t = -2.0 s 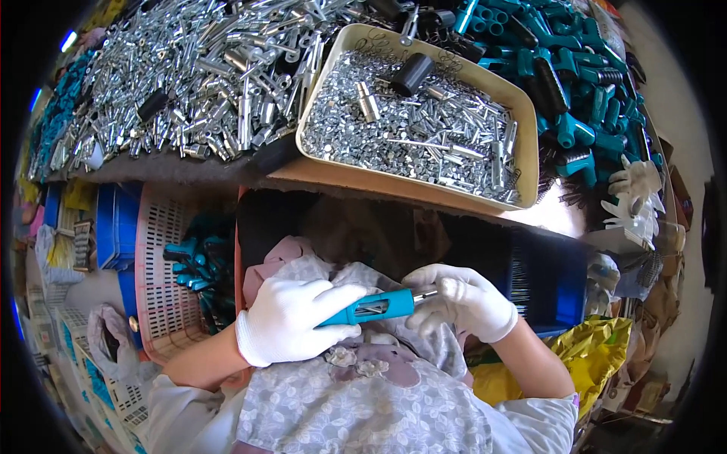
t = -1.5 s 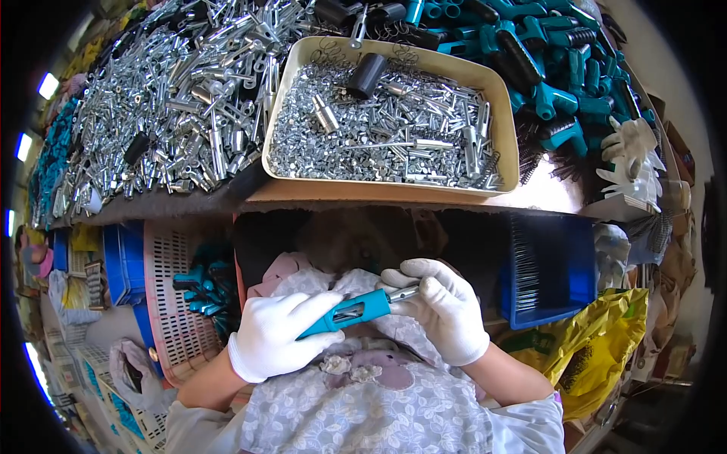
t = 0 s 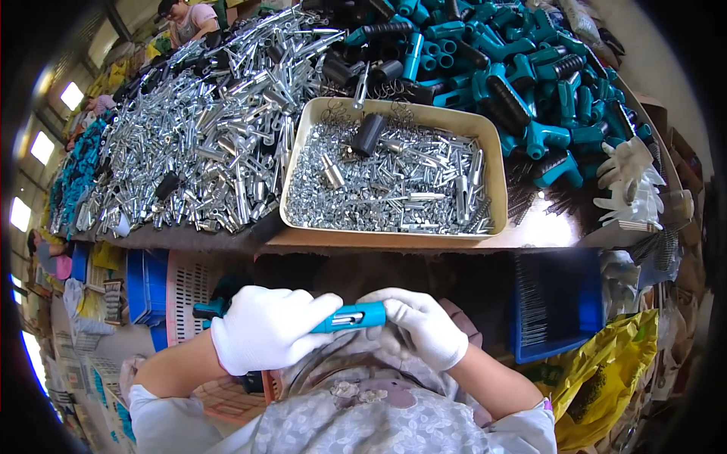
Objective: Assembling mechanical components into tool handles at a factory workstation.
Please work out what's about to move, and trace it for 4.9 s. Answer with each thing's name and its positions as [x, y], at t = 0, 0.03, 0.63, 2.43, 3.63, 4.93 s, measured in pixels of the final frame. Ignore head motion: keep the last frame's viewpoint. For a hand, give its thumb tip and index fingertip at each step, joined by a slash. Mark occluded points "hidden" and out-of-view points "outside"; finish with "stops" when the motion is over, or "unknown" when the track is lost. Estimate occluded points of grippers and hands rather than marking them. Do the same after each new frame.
teal slotted plastic barrel: [344, 319] [341, 314] [290, 270] [464, 203] stops
left hand: [329, 338]/[330, 309] [327, 334]/[328, 304] [283, 302]/[276, 256] [300, 261]/[305, 230] [352, 317]/[360, 314] [389, 280]/[398, 284]
right hand: [381, 300]/[359, 304] [380, 296]/[359, 299] [387, 232]/[360, 230] [562, 196]/[546, 182] [402, 288]/[400, 272] [451, 321]/[450, 321]

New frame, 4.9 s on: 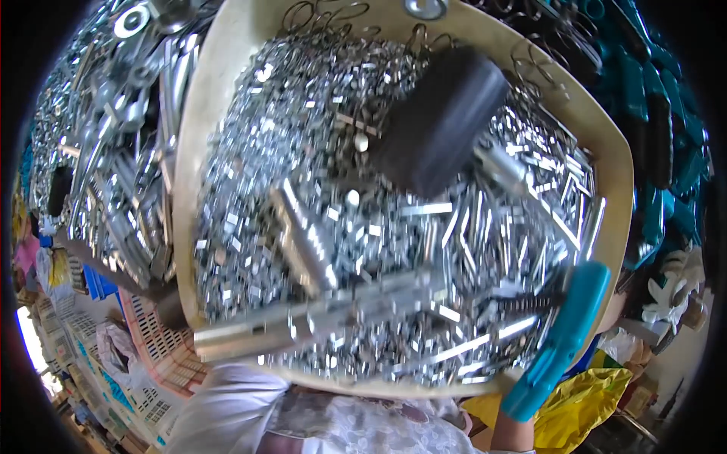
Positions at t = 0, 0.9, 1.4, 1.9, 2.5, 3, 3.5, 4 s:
teal pistol handle with black grip: hidden hidden hidden hidden [173, 79] [162, 201] stops
left hand: [388, 296]/[399, 297] [463, 264]/[468, 263] [470, 278]/[473, 271] [415, 316]/[409, 296] [315, 151]/[288, 76] [238, 319]/[238, 310] [338, 225]/[342, 220] [355, 231]/[358, 226]
right hand: [449, 332]/[447, 329] [528, 248]/[533, 239] [544, 238]/[551, 227] [512, 284]/[507, 281] [428, 314]/[423, 307] [440, 299]/[430, 292] [489, 255]/[490, 244] [480, 243]/[478, 235]

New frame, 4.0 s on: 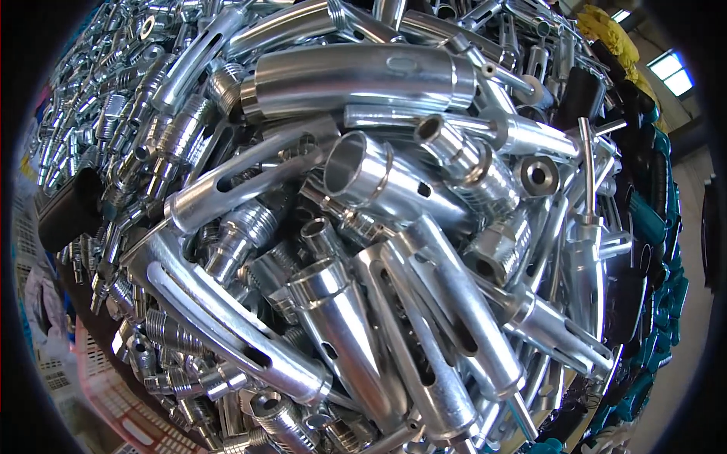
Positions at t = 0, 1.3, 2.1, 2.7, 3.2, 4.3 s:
left hand: [342, 354]/[346, 350] outside outside outside outside outside
right hand: [450, 398]/[450, 391] outside outside outside outside outside

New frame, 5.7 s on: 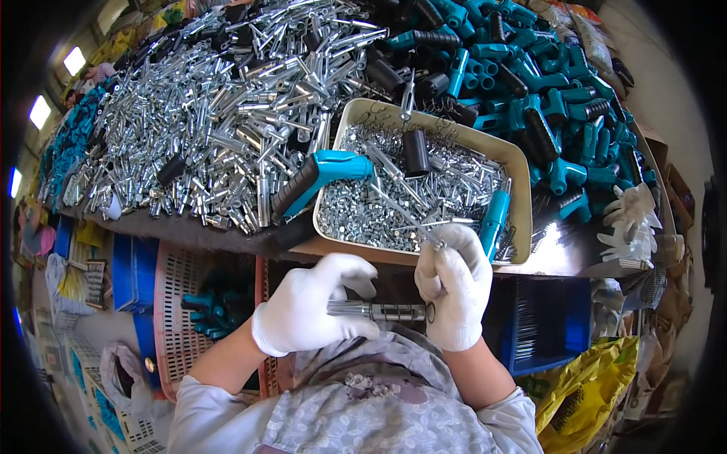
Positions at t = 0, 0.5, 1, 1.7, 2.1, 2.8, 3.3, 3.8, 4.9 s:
teal slotted plastic barrel: [493, 225] [493, 225] [493, 225] [493, 225] [493, 225] [493, 225] [488, 230] [473, 296] [408, 355]
slotted steel tube with coil: [373, 310] [361, 327] [363, 335] [367, 349] [369, 328] [376, 328] [377, 329] [381, 325] [365, 364]
thin steel valve rod: [415, 221] [425, 295] [435, 326] [414, 344] [407, 317] hidden hidden hidden hidden
left hand: [378, 336]/[367, 275] [365, 347]/[370, 318] [362, 352]/[364, 323] [365, 363]/[374, 339] [370, 344]/[371, 318] [367, 343]/[373, 323] [372, 342]/[374, 320] [382, 340]/[382, 314] [389, 380]/[401, 338]
right hand: [440, 246]/[432, 237] [452, 311]/[451, 293] [448, 331]/[447, 323] [396, 358]/[409, 334] [423, 340]/[419, 313] [425, 331]/[405, 324] [507, 224]/[487, 208] [482, 302]/[481, 282] [414, 366]/[418, 347]

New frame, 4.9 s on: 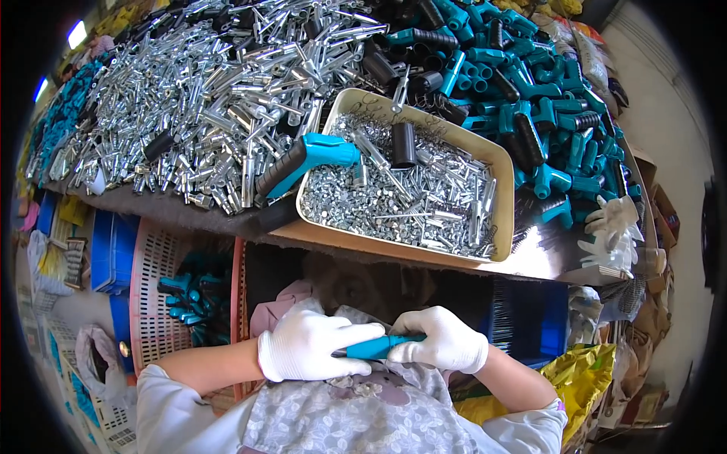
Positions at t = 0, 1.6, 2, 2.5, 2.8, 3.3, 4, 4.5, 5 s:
teal slotted plastic barrel: [384, 346] [360, 320] [357, 317] [361, 328] [359, 324] [337, 303] [335, 299] [354, 319] [340, 310]
left hand: [364, 371]/[377, 329] [354, 338]/[360, 308] [356, 334]/[361, 304] [355, 346]/[363, 317] [350, 344]/[360, 310] [329, 328]/[325, 289] [324, 322]/[325, 284] [335, 335]/[345, 290] [331, 323]/[344, 274]
right hand: [389, 357]/[394, 339] [396, 317]/[391, 312] [382, 324]/[381, 313] [375, 344]/[375, 322] [361, 334]/[370, 315] [348, 208]/[348, 194] [375, 218]/[357, 222] [360, 298]/[355, 293] [355, 326]/[347, 298]

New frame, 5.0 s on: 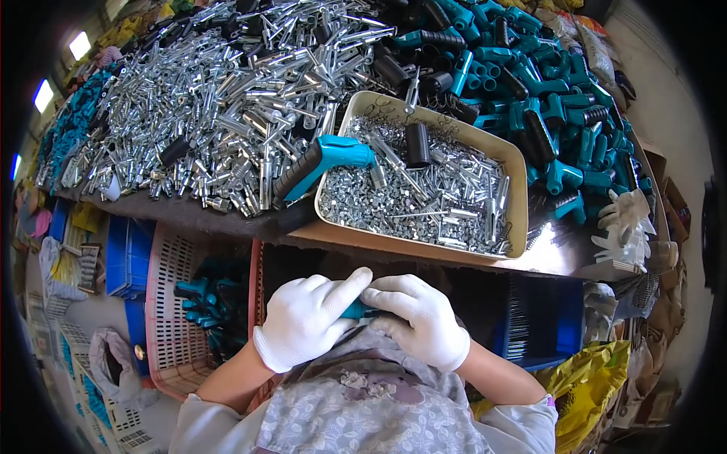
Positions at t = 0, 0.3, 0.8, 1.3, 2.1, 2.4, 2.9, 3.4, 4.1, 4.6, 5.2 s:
teal slotted plastic barrel: [359, 309] [361, 313] [365, 303] [348, 266] [291, 274] [264, 272] [325, 301] [371, 320] [414, 318] [404, 290] [326, 276]
slotted steel tube with coil: hidden hidden hidden [321, 329] [287, 336] [269, 334] [297, 346] [329, 358] hidden hidden hidden
teal pistol handle with black grip: [320, 159] [320, 159] [320, 159] [320, 159] [320, 159] [320, 159] [320, 159] [320, 159] [320, 159] [320, 159] [307, 173]
black ribbed grip sleeve: [294, 216] [294, 216] [294, 216] [294, 216] [294, 216] [323, 234] [375, 264] [390, 303] [417, 318] [407, 289] [322, 279]
small coil spring: hidden hidden hidden hidden hidden hidden hidden hidden hidden [451, 273] [355, 248]
left hand: [350, 322]/[363, 272] [356, 325]/[365, 274] [352, 326]/[356, 291] [338, 292]/[345, 263] [275, 297]/[295, 269] [250, 289]/[270, 265] [312, 321]/[329, 296] [368, 326]/[375, 303] [416, 343]/[419, 299] [415, 321]/[407, 269] [337, 315]/[323, 256]
right hand: [374, 324]/[366, 296] [375, 330]/[364, 297] [372, 208]/[381, 204] [388, 257]/[390, 251] [310, 269]/[314, 246] [301, 235]/[295, 216] [395, 274]/[391, 236] [395, 303]/[410, 274] [500, 239]/[497, 232] [455, 284]/[454, 271] [328, 173]/[300, 140]

